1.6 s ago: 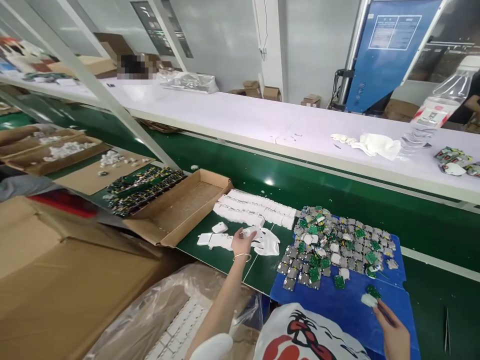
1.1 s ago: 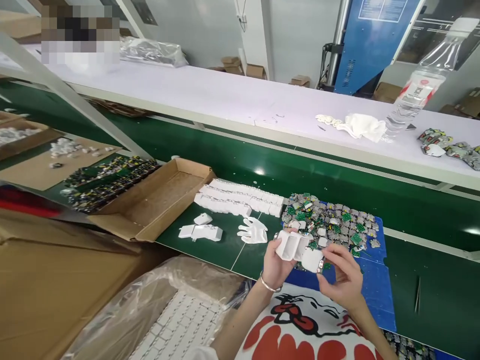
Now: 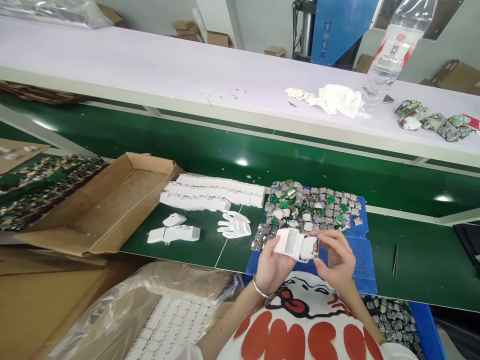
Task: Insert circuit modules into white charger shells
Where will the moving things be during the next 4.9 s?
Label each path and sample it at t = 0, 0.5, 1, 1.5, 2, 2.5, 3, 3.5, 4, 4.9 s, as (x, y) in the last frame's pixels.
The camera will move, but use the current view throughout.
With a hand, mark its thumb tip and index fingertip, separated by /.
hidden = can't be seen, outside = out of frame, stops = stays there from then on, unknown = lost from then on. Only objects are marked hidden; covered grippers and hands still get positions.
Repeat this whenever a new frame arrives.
pair of white charger shells: (293, 244) (295, 243) (295, 246) (301, 247) (301, 248) (307, 250) (300, 248) (307, 254) (304, 255) (304, 261)
circuit module with white pad: (309, 248) (310, 247) (307, 253) (310, 254) (306, 253) (313, 256) (307, 253) (315, 261) (313, 267) hidden
circuit module with white pad: (342, 249) (342, 249) (342, 249) (342, 249) (342, 249) (342, 249) (344, 248) (340, 249) (324, 253) (313, 267)
left hand: (282, 234)/(295, 230) (284, 232)/(297, 229) (286, 232)/(301, 230) (292, 236)/(302, 234) (295, 238)/(306, 231) (300, 240)/(310, 239) (294, 239)/(304, 237) (301, 243)/(313, 239) (299, 244)/(312, 243) (300, 254)/(309, 249)
right hand: (315, 258)/(320, 238) (314, 259)/(321, 241) (316, 261)/(315, 235) (312, 246)/(306, 240) (311, 254)/(307, 240) (326, 239)/(320, 236) (340, 246)/(343, 244) (347, 256)/(342, 242) (323, 268)/(332, 246) (313, 280)/(319, 255)

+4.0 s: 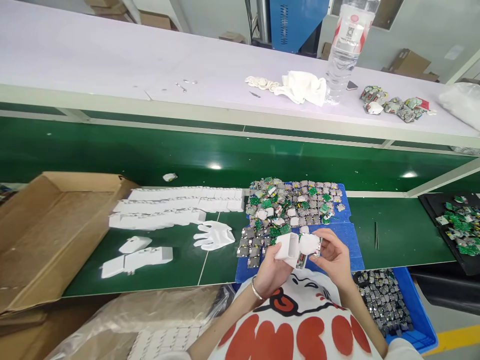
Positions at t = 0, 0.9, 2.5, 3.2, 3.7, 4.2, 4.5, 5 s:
pair of white charger shells: (290, 250) (290, 257) (288, 262) (298, 271) (299, 269) (293, 264) (289, 261) (283, 256)
circuit module with white pad: (301, 260) hidden hidden (306, 281) (304, 280) (297, 273) (293, 268) (288, 262)
circuit module with white pad: (310, 244) (300, 260) (297, 264) (298, 264) (294, 261) (289, 256) (287, 253) (277, 250)
metal tweezers: (376, 235) (376, 235) (376, 235) (376, 235) (376, 235) (376, 235) (364, 228) (340, 214)
left hand: (284, 240)/(298, 237) (285, 250)/(294, 243) (284, 255)/(296, 247) (288, 254)/(307, 262) (291, 252)/(306, 257) unknown
right hand: (310, 259)/(316, 236) (302, 273)/(304, 247) (308, 282)/(299, 248) (300, 270)/(284, 252) (293, 262)/(288, 253) (316, 238)/(310, 230) (372, 215)/(372, 216) (340, 212)/(341, 214)

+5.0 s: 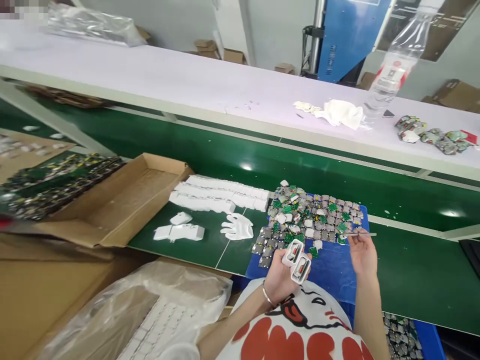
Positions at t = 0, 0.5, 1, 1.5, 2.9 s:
circuit module with white pad: (301, 267) (296, 277) (295, 276) (296, 272) (297, 276)
metal tweezers: (359, 234) (313, 243) (305, 242) (305, 242) (319, 240)
right hand: (359, 233)/(360, 235) (320, 238)/(318, 239) (310, 238)/(308, 240) (314, 237)/(311, 240) (325, 237)/(321, 239)

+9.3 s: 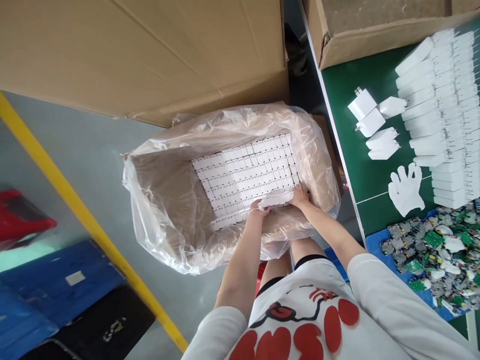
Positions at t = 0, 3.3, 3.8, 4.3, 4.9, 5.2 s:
row of white charger shells: (276, 199) (401, 203) stops
white charger shell with prongs: (362, 104) hidden (373, 96) (377, 93) (376, 81) (376, 81)

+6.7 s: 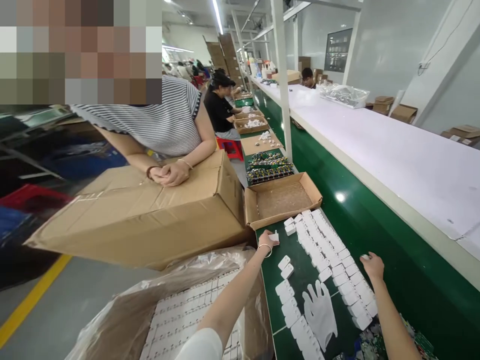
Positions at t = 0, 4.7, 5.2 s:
white work glove: (320, 314) (383, 305) (400, 309)
row of white charger shells: (295, 320) (295, 320) (321, 308)
left hand: (277, 236)/(274, 234) (309, 309)/(299, 286) (317, 282)/(305, 268)
right hand: (364, 258)/(369, 254) (401, 307)/(408, 304) (422, 315)/(417, 302)

